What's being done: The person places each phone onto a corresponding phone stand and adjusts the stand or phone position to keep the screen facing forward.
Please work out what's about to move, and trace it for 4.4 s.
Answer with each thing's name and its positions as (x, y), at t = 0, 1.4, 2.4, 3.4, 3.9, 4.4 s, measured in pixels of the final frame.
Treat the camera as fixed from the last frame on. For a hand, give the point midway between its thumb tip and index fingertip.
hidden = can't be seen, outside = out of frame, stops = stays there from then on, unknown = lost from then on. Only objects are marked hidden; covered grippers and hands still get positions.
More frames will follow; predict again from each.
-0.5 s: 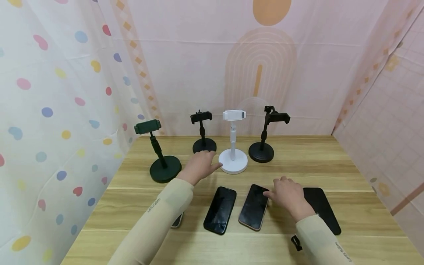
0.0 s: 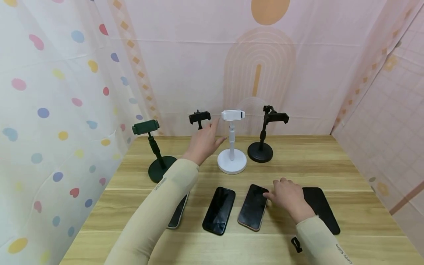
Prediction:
left hand: (213, 128) (219, 116) (220, 120) stops
right hand: (259, 189) (259, 191) (265, 193) (297, 203) (300, 214) (305, 215)

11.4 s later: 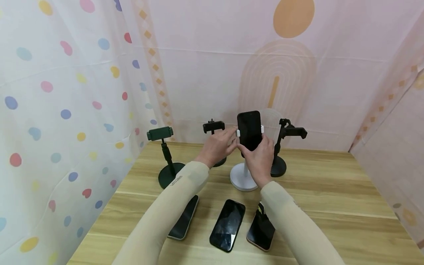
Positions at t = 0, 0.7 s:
right hand: (240, 138) (248, 127)

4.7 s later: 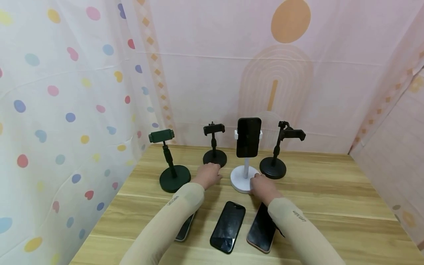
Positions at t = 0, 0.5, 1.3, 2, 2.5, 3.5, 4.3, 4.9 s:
left hand: (210, 175) (209, 175) (208, 177) (204, 183) (205, 183) (208, 184) stops
right hand: (240, 189) (240, 187) (244, 181) (283, 156) (280, 133) (282, 133) stops

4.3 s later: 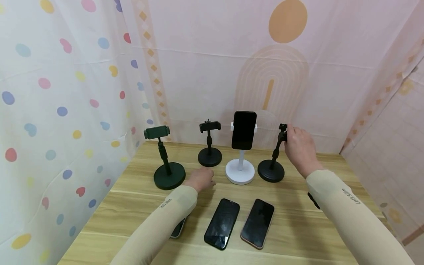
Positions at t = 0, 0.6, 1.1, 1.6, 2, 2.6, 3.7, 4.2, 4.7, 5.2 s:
right hand: (276, 132) (279, 134) (279, 134) (277, 132) (277, 131) (278, 133) (283, 129) (285, 148) (258, 196) (247, 204)

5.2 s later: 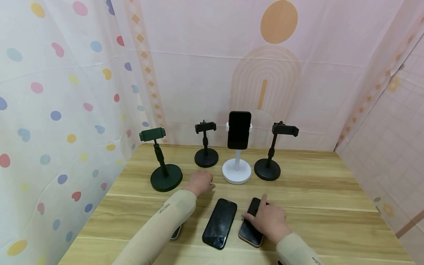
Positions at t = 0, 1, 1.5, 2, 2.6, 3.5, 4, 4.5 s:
smartphone with pink case: (254, 222) (259, 214) (262, 213) (262, 213) (262, 210) (263, 182) (269, 170) (277, 156)
left hand: (202, 186) (204, 188) (204, 187) (205, 188) (206, 187) (213, 183) (221, 176) (230, 169)
right hand: (245, 203) (247, 204) (256, 220) (258, 222) (256, 219) (257, 191) (259, 179) (264, 165)

